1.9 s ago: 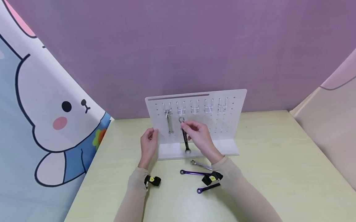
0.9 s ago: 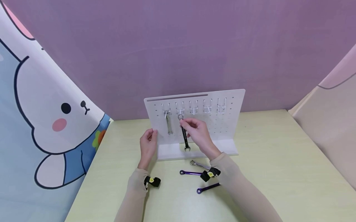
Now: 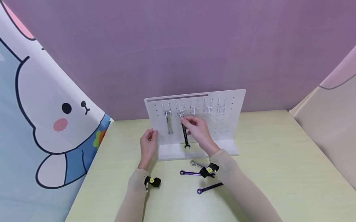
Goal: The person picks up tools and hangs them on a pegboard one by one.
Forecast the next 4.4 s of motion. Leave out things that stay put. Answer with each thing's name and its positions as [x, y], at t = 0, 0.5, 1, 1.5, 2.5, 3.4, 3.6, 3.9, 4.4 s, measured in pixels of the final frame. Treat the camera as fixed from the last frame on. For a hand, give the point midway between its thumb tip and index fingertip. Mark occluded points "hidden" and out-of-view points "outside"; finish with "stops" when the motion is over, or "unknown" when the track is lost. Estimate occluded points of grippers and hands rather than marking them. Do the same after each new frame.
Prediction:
silver combination wrench: [185, 130] [185, 129] [184, 129] [183, 128] [183, 122] stops
right hand: [180, 120] [181, 118] [180, 117] [180, 116] [180, 120] [181, 128] [182, 129] [182, 130] [182, 133]

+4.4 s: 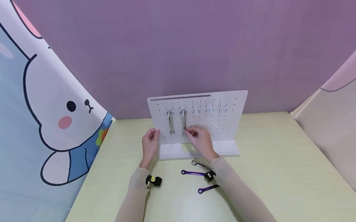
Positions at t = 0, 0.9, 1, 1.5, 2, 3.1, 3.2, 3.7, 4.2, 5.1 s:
right hand: [183, 132] [188, 147] [189, 148] [192, 158] [197, 164] [199, 169] [200, 170] [199, 170] [201, 171] [198, 166]

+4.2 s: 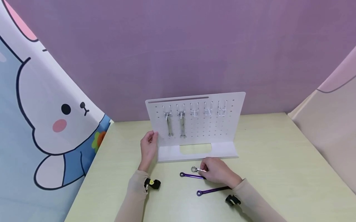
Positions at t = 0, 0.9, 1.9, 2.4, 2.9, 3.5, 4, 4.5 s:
large silver combination wrench: [205, 171] [207, 169] [208, 165] [202, 159] [199, 152] [198, 148] [198, 143] [197, 140]
right hand: [199, 173] [197, 168] [197, 159] [197, 152] [195, 146] [195, 141] [196, 136] [195, 134]

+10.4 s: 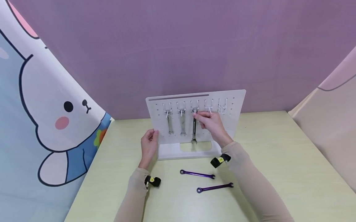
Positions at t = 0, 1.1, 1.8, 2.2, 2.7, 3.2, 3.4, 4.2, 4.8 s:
right hand: [192, 115] [193, 118] [194, 122] [194, 126] [194, 128] [194, 131] [195, 131] [197, 143] [193, 157]

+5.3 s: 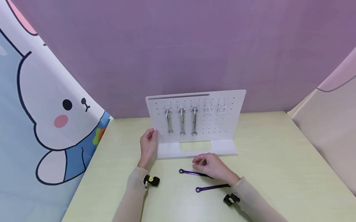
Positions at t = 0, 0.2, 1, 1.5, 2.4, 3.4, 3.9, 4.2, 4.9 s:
purple ratchet wrench: [196, 174] [196, 174] [196, 174] [196, 176] [195, 176] [196, 166] [196, 160] [198, 153] [203, 143]
right hand: [192, 166] [192, 169] [193, 175] [193, 178] [193, 179] [192, 165] [192, 159] [195, 151] [202, 139]

